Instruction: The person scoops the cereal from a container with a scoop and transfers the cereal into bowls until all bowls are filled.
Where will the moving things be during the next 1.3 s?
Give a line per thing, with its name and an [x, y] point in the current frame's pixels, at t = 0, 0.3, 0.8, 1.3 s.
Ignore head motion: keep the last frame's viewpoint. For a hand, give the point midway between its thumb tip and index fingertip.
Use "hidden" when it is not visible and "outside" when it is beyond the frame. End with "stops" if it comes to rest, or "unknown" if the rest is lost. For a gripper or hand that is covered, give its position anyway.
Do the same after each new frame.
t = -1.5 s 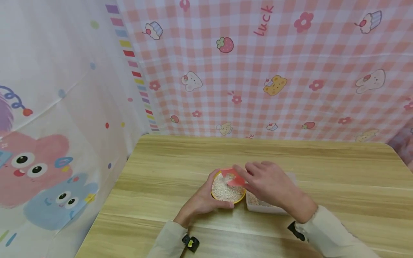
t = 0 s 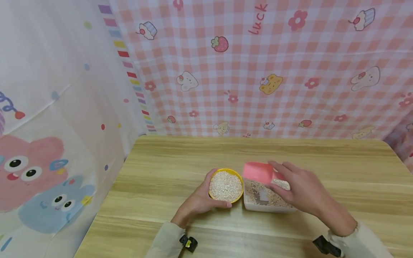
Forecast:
pink plastic scoop: [259, 173] [266, 182] [261, 189] [262, 189]
right hand: [264, 173] [270, 181] [264, 187] [265, 187]

